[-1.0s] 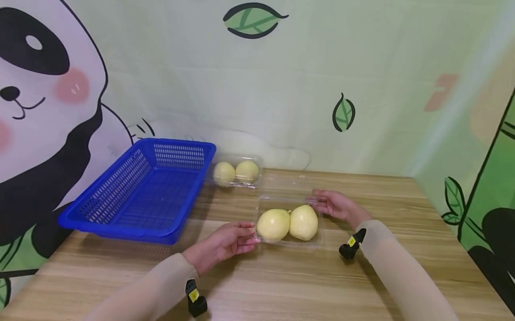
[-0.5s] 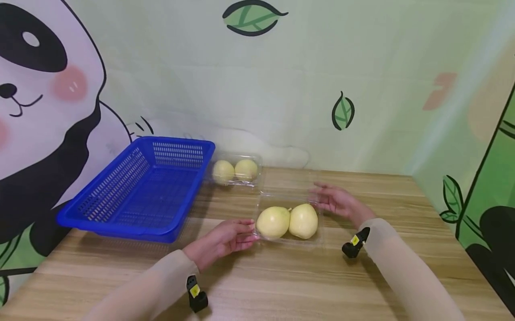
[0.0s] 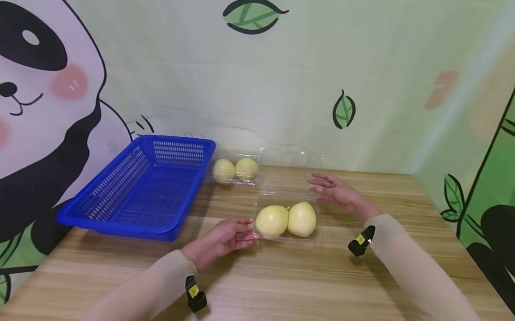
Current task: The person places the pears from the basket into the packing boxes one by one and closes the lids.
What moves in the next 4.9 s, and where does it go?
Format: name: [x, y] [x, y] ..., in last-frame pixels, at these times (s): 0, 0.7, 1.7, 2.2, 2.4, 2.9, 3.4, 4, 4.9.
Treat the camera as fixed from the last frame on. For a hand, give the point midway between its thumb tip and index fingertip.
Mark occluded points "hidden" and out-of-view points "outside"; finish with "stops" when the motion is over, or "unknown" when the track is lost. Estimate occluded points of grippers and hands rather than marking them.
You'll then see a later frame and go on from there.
left hand: [252, 220] [252, 219] [251, 217] [254, 222] [255, 222] [256, 223] [256, 224] [253, 212] [264, 215]
right hand: [306, 180] [309, 189] [313, 206] [314, 206] [314, 207] [313, 207] [312, 207] [314, 194] [316, 224]

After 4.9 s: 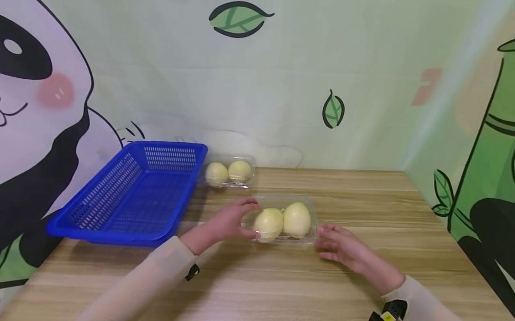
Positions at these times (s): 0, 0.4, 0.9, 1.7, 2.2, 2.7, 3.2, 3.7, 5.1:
clear plastic clamshell box with two pears: [282, 220] [283, 220] [283, 220] [282, 220] [281, 219] [282, 216] [283, 210] [285, 203] [285, 185]
left hand: [257, 217] [257, 218] [256, 218] [245, 204] [230, 225] [222, 230] stops
right hand: [310, 224] [305, 233] [304, 235] [305, 233] [306, 230] [305, 225] [306, 220] [304, 213] [300, 194]

